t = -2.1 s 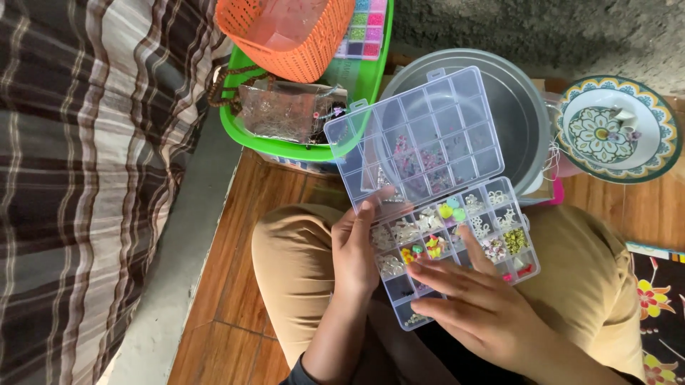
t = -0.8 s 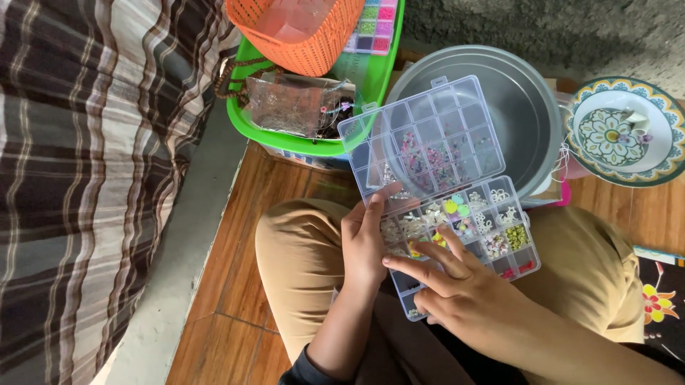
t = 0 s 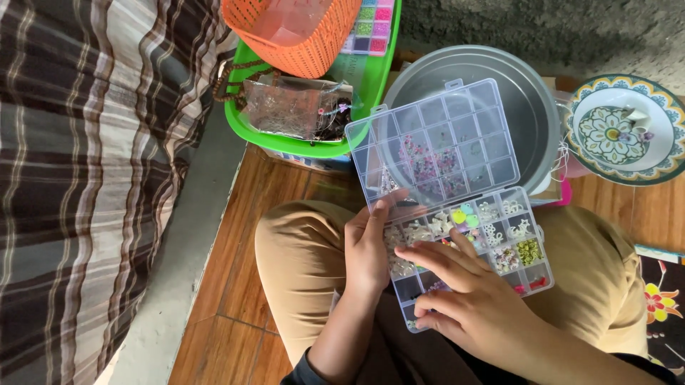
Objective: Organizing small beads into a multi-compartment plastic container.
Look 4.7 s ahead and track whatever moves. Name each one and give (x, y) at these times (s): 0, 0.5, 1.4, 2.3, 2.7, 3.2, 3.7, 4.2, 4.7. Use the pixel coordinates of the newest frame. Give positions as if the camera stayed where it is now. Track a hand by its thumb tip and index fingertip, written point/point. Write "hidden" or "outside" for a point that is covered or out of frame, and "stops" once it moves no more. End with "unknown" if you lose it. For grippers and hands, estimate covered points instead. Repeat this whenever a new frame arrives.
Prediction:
clear plastic bead organizer box with hinged lid: (449, 206) (445, 202) (445, 204) (450, 205) (445, 206) (454, 215) (455, 217) (453, 216) (459, 220)
left hand: (380, 207)/(406, 194) (380, 202)/(402, 189) (379, 204)/(404, 191) (381, 205)/(406, 194) (381, 206)/(404, 194) (389, 214)/(410, 203) (390, 214)/(412, 205) stops
right hand: (416, 326)/(430, 320) (429, 325)/(419, 304) (435, 325)/(431, 307) (430, 322)/(414, 308) (454, 294)/(460, 283) (438, 299)/(437, 287) (440, 292)/(422, 268) (451, 296)/(440, 279) (447, 297)/(449, 288)

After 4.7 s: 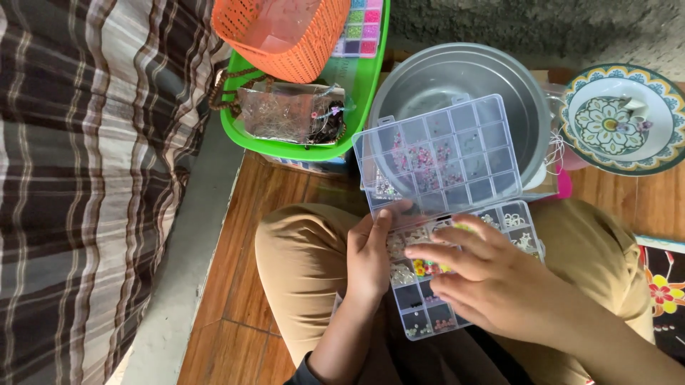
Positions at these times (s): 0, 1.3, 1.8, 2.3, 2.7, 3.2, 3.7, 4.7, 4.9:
clear plastic bead organizer box with hinged lid: (451, 217) (448, 218) (447, 220) (447, 221) (450, 220) (458, 222) (442, 211) (311, 175) (307, 178)
left hand: (385, 215)/(407, 206) (384, 211)/(405, 204) (385, 213)/(406, 206) (383, 214)/(405, 206) (385, 211)/(407, 203) (393, 212)/(416, 206) (380, 208)/(401, 199) (261, 200)/(277, 190) (259, 203)/(274, 187)
right hand: (439, 294)/(441, 285) (466, 314)/(451, 300) (467, 318)/(475, 317) (472, 318)/(484, 322) (469, 320)/(460, 313) (463, 316)/(462, 308) (472, 292)/(476, 283) (501, 190)/(500, 173) (440, 202)/(427, 175)

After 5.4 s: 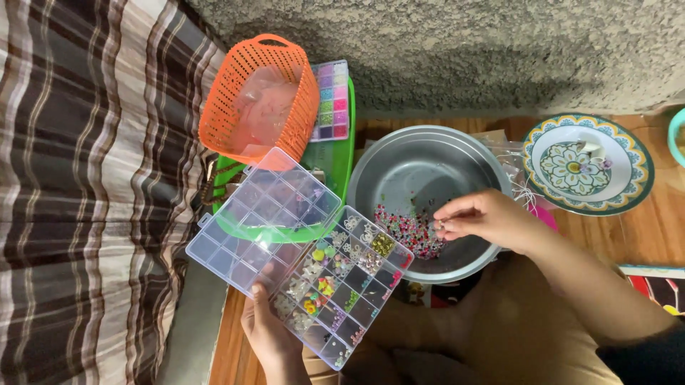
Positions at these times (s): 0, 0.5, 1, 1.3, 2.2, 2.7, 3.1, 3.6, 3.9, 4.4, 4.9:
clear plastic bead organizer box with hinged lid: (303, 257) (327, 259) (400, 248) (407, 253) (413, 257) (417, 258) (418, 258) (412, 257) (400, 253) (399, 253) (404, 252)
left hand: (256, 287)/(270, 270) (281, 286)/(297, 269) (344, 268)/(362, 251) (350, 271)/(371, 253) (353, 274)/(373, 257) (358, 276)/(378, 259) (361, 275)/(381, 260) (354, 277)/(373, 260) (342, 274)/(362, 256) (341, 274)/(361, 256) (347, 272)/(366, 255)
right hand: (449, 229)/(439, 221) (486, 246)/(471, 236) (466, 314)/(453, 306) (440, 327)/(430, 322) (435, 346)/(420, 326) (441, 347)/(432, 312) (446, 340)/(430, 293) (463, 340)/(442, 301) (472, 341)/(462, 322) (473, 333)/(490, 320) (458, 333)/(481, 328)

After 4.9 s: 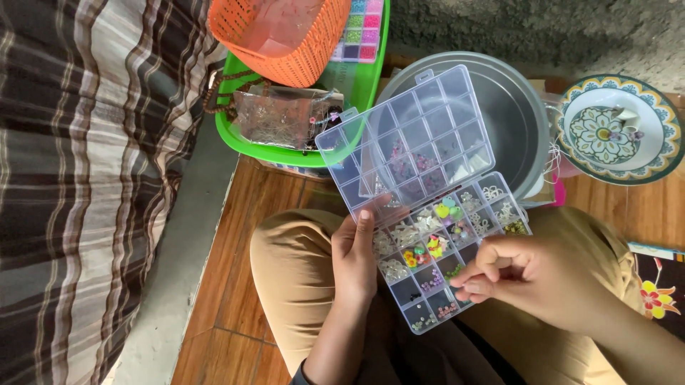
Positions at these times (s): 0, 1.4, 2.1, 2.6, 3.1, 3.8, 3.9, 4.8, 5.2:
clear plastic bead organizer box with hinged lid: (430, 200) (417, 200) (427, 198) (433, 203) (320, 204) (345, 205) (350, 208) (384, 210) (385, 210)
left hand: (365, 213)/(386, 198) (353, 208)/(373, 195) (360, 205)/(380, 192) (367, 207)/(388, 196) (264, 222)/(283, 207) (285, 218)/(309, 208) (290, 220)/(311, 209) (320, 221)/(336, 207) (321, 219)/(337, 204)
right hand: (473, 290)/(499, 287) (543, 272)/(539, 251) (506, 294)/(496, 264) (465, 273)/(455, 250) (434, 198)/(441, 183) (505, 171)/(484, 165) (506, 176)/(486, 165) (466, 244)/(453, 239) (487, 252)/(474, 245)

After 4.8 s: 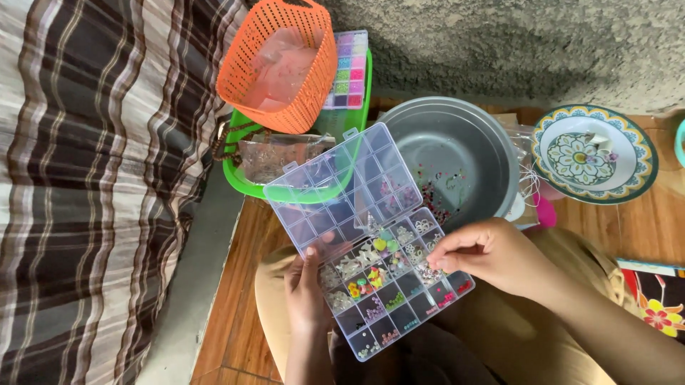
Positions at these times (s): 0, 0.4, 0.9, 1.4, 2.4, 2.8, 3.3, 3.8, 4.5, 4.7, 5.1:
clear plastic bead organizer box with hinged lid: (370, 238) (370, 238) (408, 226) (408, 221) (416, 225) (411, 225) (402, 224) (406, 226) (399, 223) (414, 224) (415, 230)
left hand: (312, 251)/(327, 237) (313, 249)/(327, 235) (349, 233)/(368, 222) (350, 227)/(369, 215) (356, 228)/(376, 219) (351, 229)/(370, 219) (340, 233)/(360, 220) (342, 234)/(360, 222) (338, 232)/(355, 221) (354, 232)/(373, 221) (355, 236)/(375, 225)
right hand: (443, 266)/(432, 262) (463, 272)/(452, 266) (417, 340)/(409, 339) (426, 312)/(422, 325) (444, 293)/(430, 286) (465, 295)/(445, 283) (502, 273)/(493, 256) (506, 276)/(497, 261) (492, 292)/(493, 258) (416, 317)/(408, 289) (402, 336)/(394, 285)

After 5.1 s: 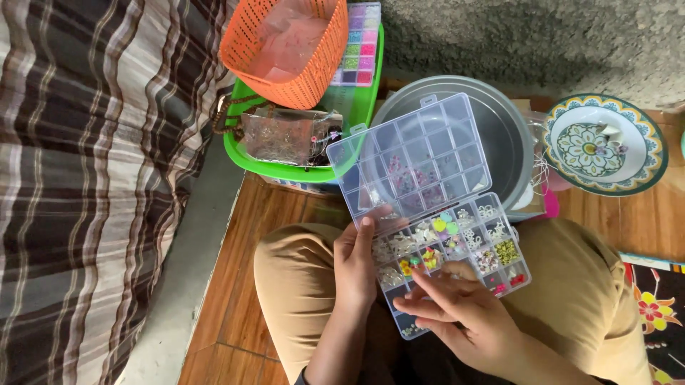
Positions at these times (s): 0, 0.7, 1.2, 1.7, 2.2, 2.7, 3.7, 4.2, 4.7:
clear plastic bead organizer box with hinged lid: (429, 216) (419, 221) (312, 231) (330, 226) (365, 220) (427, 204) (421, 201) (431, 207) (426, 205)
left hand: (366, 221)/(387, 210) (357, 226)/(377, 214) (260, 254)/(277, 237) (275, 243)/(292, 228) (307, 234)/(324, 222) (361, 212)/(377, 203) (355, 212)/(371, 201) (364, 214)/(386, 203) (359, 213)/(380, 203)
right hand: (414, 324)/(409, 272) (426, 313)/(410, 288) (448, 196)/(449, 182) (455, 188)/(446, 185) (495, 184)/(483, 185) (476, 249)/(464, 251) (488, 295)/(479, 295) (496, 287)/(490, 286) (518, 278)/(505, 275)

